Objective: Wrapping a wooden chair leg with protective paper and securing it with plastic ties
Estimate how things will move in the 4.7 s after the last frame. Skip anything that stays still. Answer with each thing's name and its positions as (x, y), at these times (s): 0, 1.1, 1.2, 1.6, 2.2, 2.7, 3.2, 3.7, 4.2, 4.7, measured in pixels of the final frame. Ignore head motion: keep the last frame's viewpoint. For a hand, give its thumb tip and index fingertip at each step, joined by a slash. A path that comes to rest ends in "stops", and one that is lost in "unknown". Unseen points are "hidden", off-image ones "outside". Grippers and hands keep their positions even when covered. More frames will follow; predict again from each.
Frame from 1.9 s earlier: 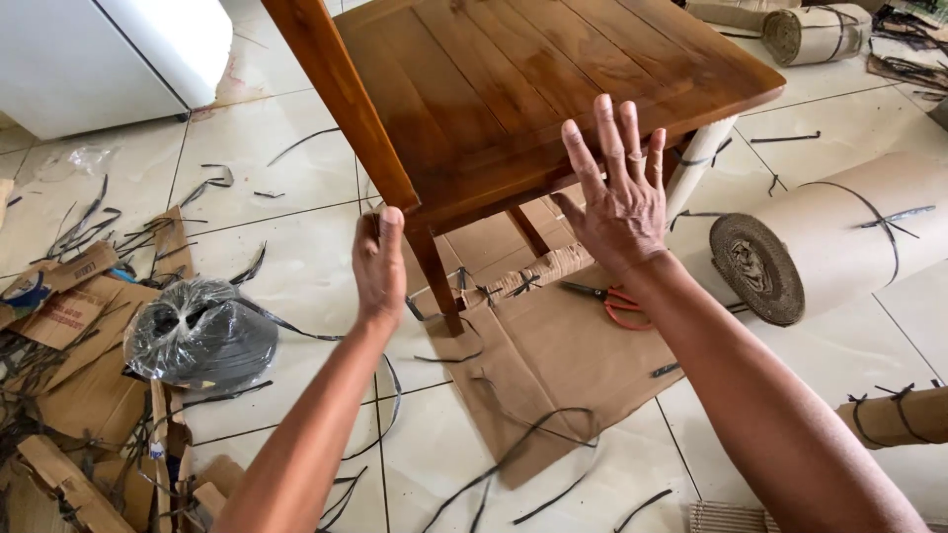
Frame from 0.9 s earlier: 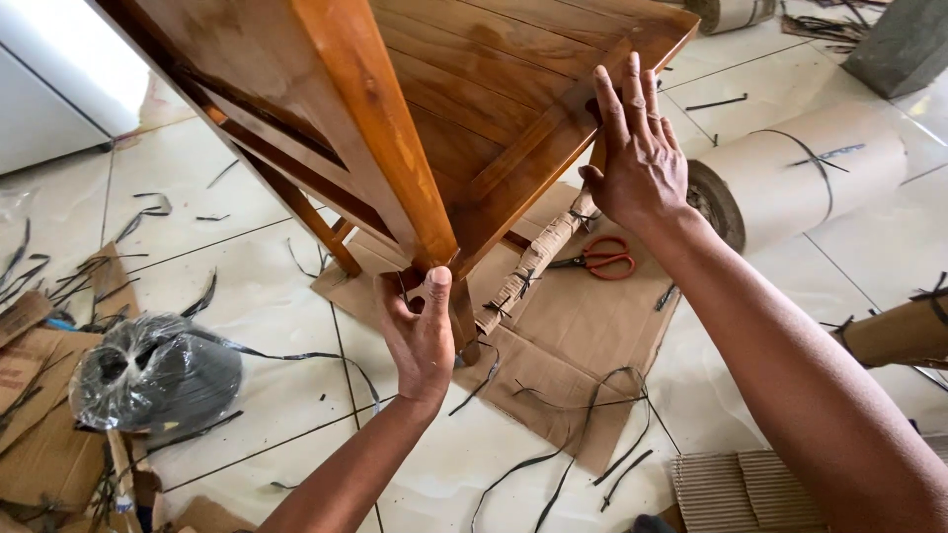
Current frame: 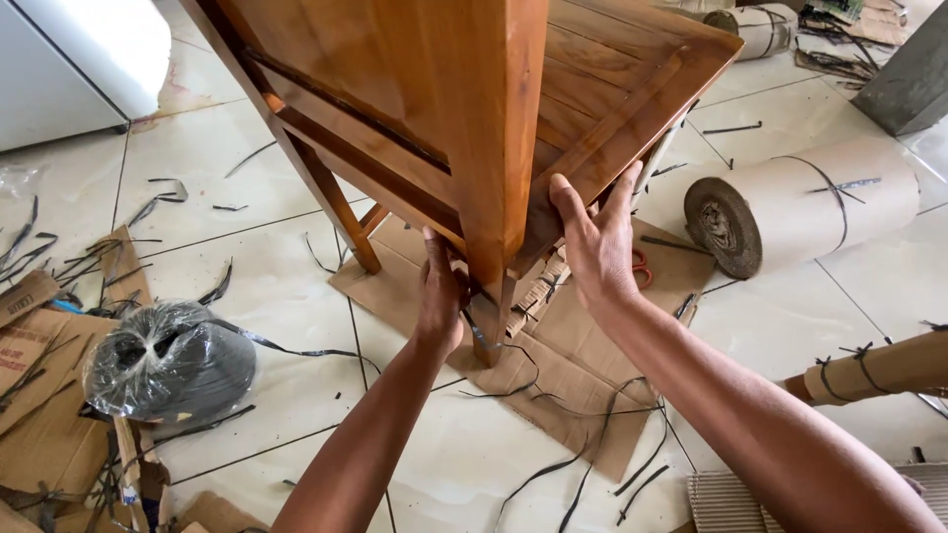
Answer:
wooden chair: (474, 133) (467, 130) (465, 129) (465, 139) (448, 162) (481, 149) stops
piece of corrugated wrapping paper: (733, 503) (733, 503) (733, 503) (733, 503) (733, 503) (733, 503) (733, 503) outside (817, 493) outside
left hand: (429, 235)/(472, 253) (509, 276)/(501, 257) (512, 279)/(502, 260) (539, 301)/(509, 275) (538, 352)/(517, 297) (593, 435)/(584, 412) (636, 418)/(623, 409) (603, 416)/(590, 401) (673, 431)/(666, 406) (785, 424)/(763, 419)
right hand: (548, 169)/(635, 155) (531, 186)/(559, 170) (534, 188)/(576, 172) (570, 211)/(585, 180) (582, 237)/(584, 219) (634, 252)/(614, 266) (710, 451)/(718, 439) (719, 480)/(694, 460) (725, 405)/(729, 425) (854, 372)/(854, 374)

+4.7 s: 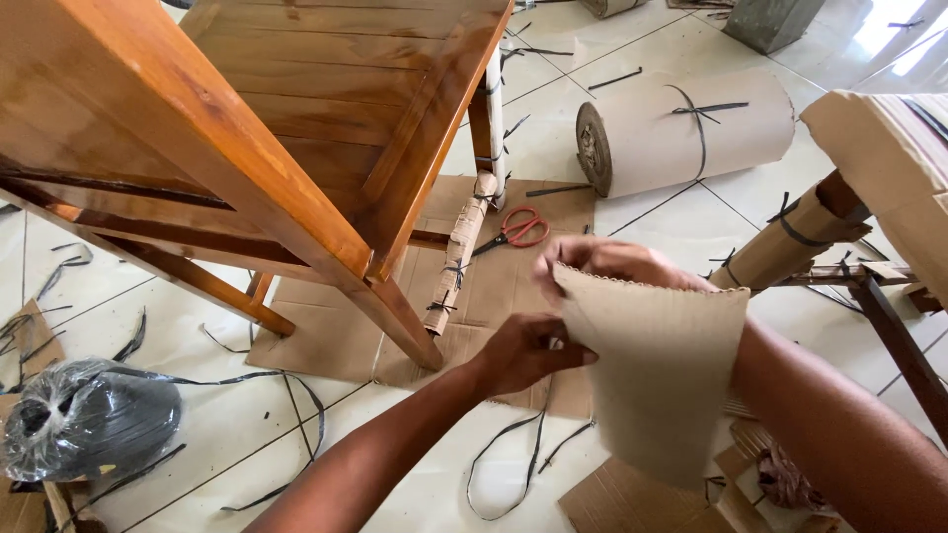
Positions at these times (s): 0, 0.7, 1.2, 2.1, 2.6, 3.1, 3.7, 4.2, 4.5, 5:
piece of corrugated wrapping paper: (655, 370) (420, 299) (403, 340) (368, 327) (374, 314) (377, 311) (373, 309) (376, 312) (375, 312) (368, 305)
left hand: (584, 362)/(569, 362) (389, 338)/(384, 360) (382, 371)/(372, 373) (368, 331)/(363, 325) (387, 353)/(369, 299) (406, 331)/(367, 293) (416, 323)/(363, 296) (421, 318)/(385, 314) (421, 315)/(386, 316) (396, 313)/(388, 310)
right hand: (589, 305)/(584, 307) (489, 277)/(468, 247) (452, 323)/(446, 301) (381, 355)/(406, 278) (366, 344)/(399, 297) (380, 344)/(406, 297) (385, 338)/(407, 279) (396, 339)/(409, 291) (399, 332)/(407, 280) (352, 330)/(391, 265)

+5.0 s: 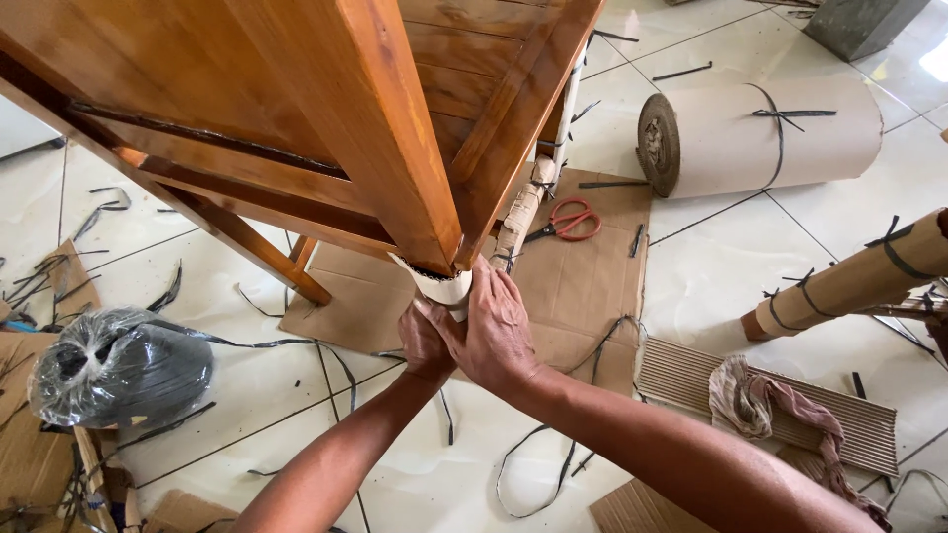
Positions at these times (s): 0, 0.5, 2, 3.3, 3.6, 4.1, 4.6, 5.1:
black plastic tie: (447, 415) (447, 415) (447, 415) (444, 411) (444, 388) (521, 299) (507, 316) (513, 322)
left hand: (458, 297)/(447, 293) (467, 301)/(450, 317) (475, 311)/(454, 299) (490, 311)/(457, 293) (491, 310)/(458, 297) (495, 313)/(460, 296) stops
right hand: (421, 311)/(465, 248) (425, 310)/(441, 276) (414, 317)/(411, 279) (440, 385)/(431, 383) (451, 370)/(441, 368) (557, 291)/(541, 286) (517, 328)/(512, 315) (526, 317)/(530, 316)

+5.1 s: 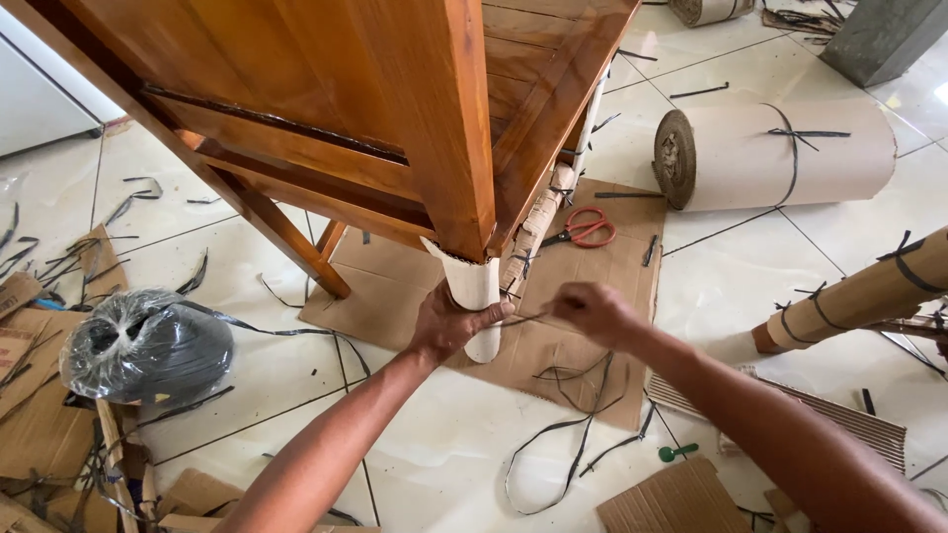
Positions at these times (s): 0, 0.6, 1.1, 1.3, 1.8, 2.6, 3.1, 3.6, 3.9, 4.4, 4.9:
piece of corrugated wrapping paper: (474, 289) (472, 289) (469, 282) (467, 276) (472, 273) (481, 279) (480, 276) (482, 272) (495, 272) stops
black plastic tie: (533, 318) (510, 300) (422, 255) (418, 258) (448, 288) (447, 290) (440, 298) (464, 319) (471, 317) (470, 296) (488, 283)
left hand: (525, 305)/(489, 289) (515, 310)/(482, 286) (497, 306)/(484, 301) (495, 311)/(478, 294) (473, 319)/(448, 264) (430, 295)/(441, 269) (443, 280)/(452, 260) (469, 307)/(466, 284) (474, 306)/(479, 281) (471, 311)/(479, 286) (473, 315)/(492, 293)
right hand: (548, 313)/(551, 312) (505, 286)/(484, 272) (455, 294)/(469, 284) (444, 299)/(471, 282) (454, 296)/(477, 278) (451, 297)/(464, 294) (461, 296)/(469, 295) (466, 292)/(478, 277) (476, 305)/(492, 281) (497, 296)/(511, 276) (501, 294)/(511, 281)

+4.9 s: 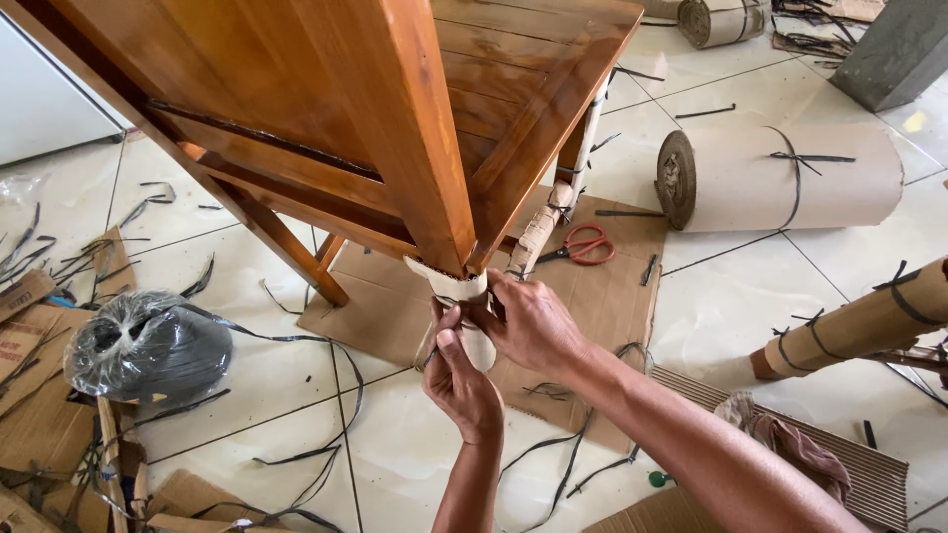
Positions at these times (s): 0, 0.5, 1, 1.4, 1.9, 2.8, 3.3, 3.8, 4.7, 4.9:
black plastic tie: (456, 303) (455, 305) (455, 311) (453, 310) (461, 305) (460, 317) (464, 315) (475, 315) stops
left hand: (445, 334)/(467, 312) (447, 328)/(476, 317) (455, 337)/(469, 314) (457, 341)/(472, 314) (464, 328)/(464, 308) (470, 327)/(485, 313) (494, 336)/(499, 321) (492, 340)/(458, 332) (477, 329)/(484, 329) (477, 327)/(486, 328)
right hand: (477, 313)/(487, 301) (492, 319)/(498, 322) (475, 325)/(482, 314) (474, 308)/(479, 318) (476, 343)/(476, 338) (492, 405)/(477, 375) (482, 314)/(496, 322) (479, 314)/(494, 323) (495, 328)/(509, 332) (500, 331)/(510, 329)

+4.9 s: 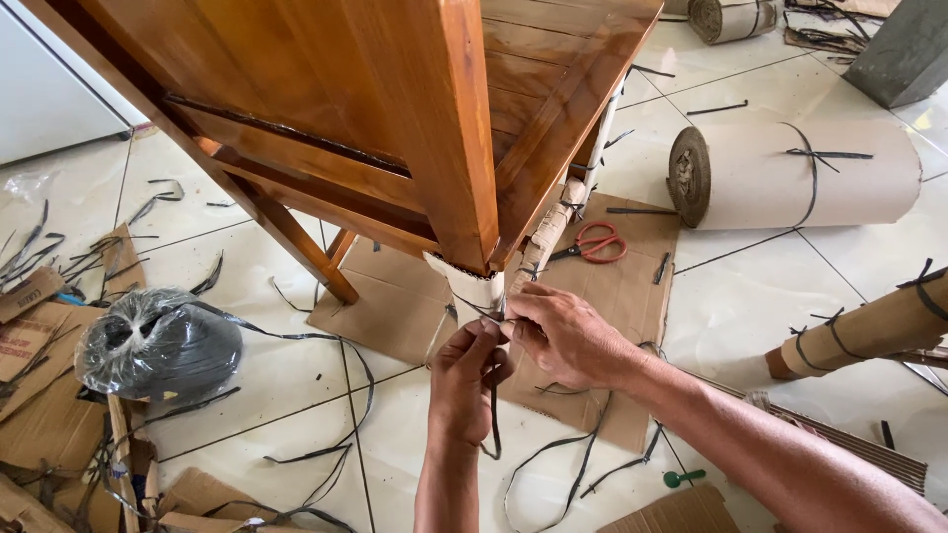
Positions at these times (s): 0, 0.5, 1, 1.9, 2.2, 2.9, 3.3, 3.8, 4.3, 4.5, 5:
left hand: (488, 328)/(498, 329) (479, 323)/(465, 316) (499, 305)/(449, 302) (493, 302)/(441, 305) (485, 314)/(446, 297) (522, 316)/(450, 291) (499, 292)/(444, 288) (475, 321)/(443, 295) (467, 318)/(478, 321) (467, 317)/(478, 323) (462, 312)/(469, 320)
right hand: (513, 332)/(523, 330) (513, 332)/(521, 331) (504, 328)/(518, 335) (515, 324)/(524, 323) (507, 324)/(507, 328) (520, 326)/(526, 330) (558, 346)/(565, 350) (575, 339)/(582, 342) (578, 332)/(587, 339) (569, 353)/(584, 358) (570, 372)/(581, 388)

